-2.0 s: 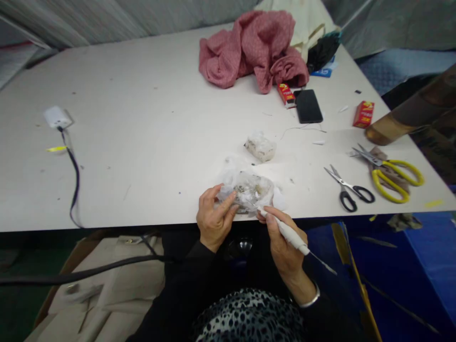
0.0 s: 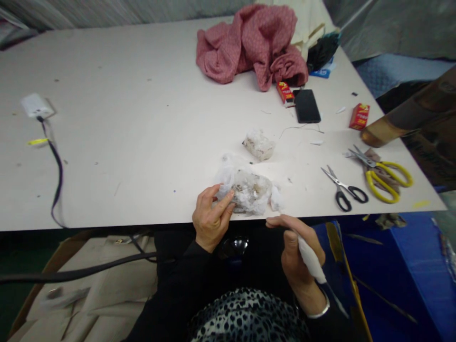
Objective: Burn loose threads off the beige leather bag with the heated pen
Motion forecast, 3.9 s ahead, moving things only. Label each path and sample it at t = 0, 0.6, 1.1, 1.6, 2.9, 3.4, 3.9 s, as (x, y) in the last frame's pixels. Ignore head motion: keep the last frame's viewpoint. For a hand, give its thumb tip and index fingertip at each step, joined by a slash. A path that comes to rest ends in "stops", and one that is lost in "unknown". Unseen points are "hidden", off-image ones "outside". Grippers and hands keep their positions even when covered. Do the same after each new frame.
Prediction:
white heated pen: (311, 258) (290, 203) (298, 218) (274, 223) (273, 217) (273, 216) (282, 215)
right hand: (284, 229)/(279, 218) (278, 197)/(284, 191) (279, 205)/(283, 199) (259, 214)/(259, 207) (266, 213)/(255, 208) (267, 211)/(255, 207) (265, 204)/(268, 196)

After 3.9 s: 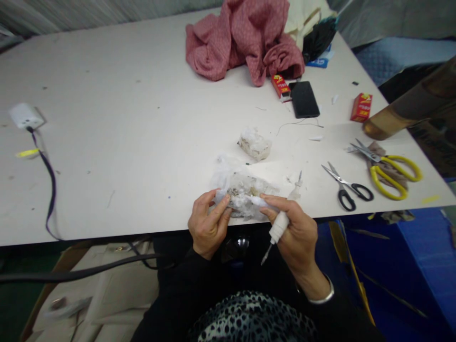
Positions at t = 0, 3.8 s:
larger crumpled clear plastic bag: (244, 193) (253, 185)

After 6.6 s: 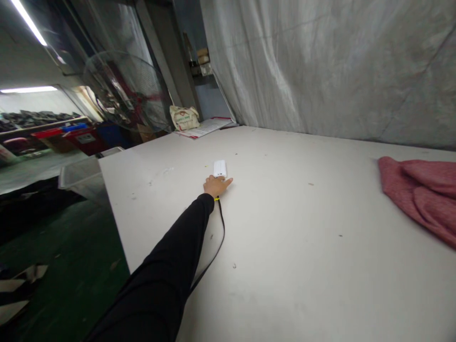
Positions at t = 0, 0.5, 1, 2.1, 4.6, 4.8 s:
white heated pen: hidden hidden outside (215, 173) hidden hidden
white power bank with black cable: (220, 169) (220, 163) (220, 163) (217, 160) (223, 158) (223, 158)

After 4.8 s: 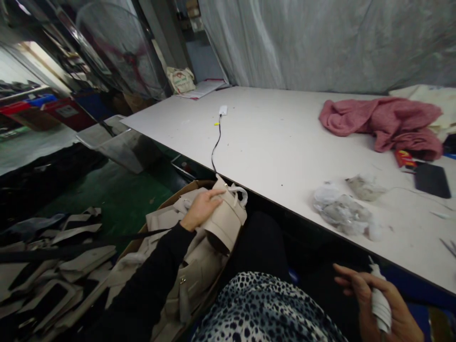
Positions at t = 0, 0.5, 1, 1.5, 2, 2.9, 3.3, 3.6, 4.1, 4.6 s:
white heated pen: (380, 302) (340, 287) (359, 299) (352, 280) (351, 268) (402, 248) (394, 244) (388, 236) (421, 249) (407, 249)
beige leather bag: (225, 220) (261, 238) (287, 267) (285, 292) (290, 283) (313, 267) (313, 266) (312, 267) (313, 271) (316, 276)
left hand: (221, 200)/(224, 192) (234, 225)/(232, 217) (263, 243)/(262, 241) (284, 243)/(289, 227) (336, 252)/(337, 255) (341, 235)/(333, 237) (340, 234)/(333, 236) (341, 236)/(332, 238) (343, 239)/(333, 239) (349, 247)/(338, 246)
right hand: (349, 276)/(349, 274) (310, 276)/(322, 258) (335, 278)/(337, 267) (329, 263)/(327, 259) (332, 251)/(332, 251) (376, 225)/(370, 220) (369, 222)/(363, 219) (365, 217)/(360, 216) (388, 229)/(372, 232) (373, 233)/(360, 242)

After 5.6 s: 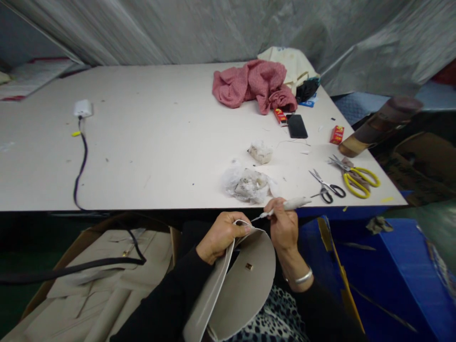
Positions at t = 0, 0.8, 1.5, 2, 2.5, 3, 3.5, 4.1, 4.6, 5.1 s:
white heated pen: (292, 204) (276, 196) (281, 201) (274, 198) (287, 239) (309, 238) (265, 275) (245, 275) (249, 286) (259, 308)
beige leather bag: (235, 281) (228, 274) (228, 279) (229, 282) (231, 287) (217, 288) (192, 275) (204, 270) (194, 266) outside
left hand: (254, 231)/(249, 231) (239, 214)/(235, 215) (242, 218)/(239, 219) (244, 221)/(241, 221) (243, 224)/(239, 224) (211, 212)/(207, 214) (152, 252)/(150, 254) (166, 264)/(163, 269) (160, 267)/(155, 275) unknown
right hand: (282, 198)/(273, 211) (257, 189)/(256, 190) (259, 200)/(255, 208) (254, 200)/(252, 211) (260, 234)/(257, 237) (289, 215)/(281, 207) (237, 277)/(253, 265) (230, 275)/(245, 264) (226, 280)/(241, 279) (220, 309)/(241, 291)

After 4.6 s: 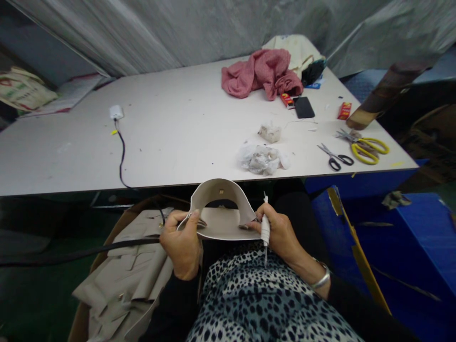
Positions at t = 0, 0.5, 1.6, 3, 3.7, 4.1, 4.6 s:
white heated pen: (266, 227) (274, 227) (270, 204) (295, 161) (286, 170) (283, 177) (292, 162)
beige leather bag: (222, 212) (202, 261) (230, 242) (235, 235) (239, 239) (237, 236) (231, 234)
right hand: (247, 224)/(259, 223) (245, 228)/(260, 219) (258, 198)/(261, 199) (274, 158)/(269, 166) (266, 172)/(264, 185) (265, 177)/(262, 189) (277, 155)/(273, 159)

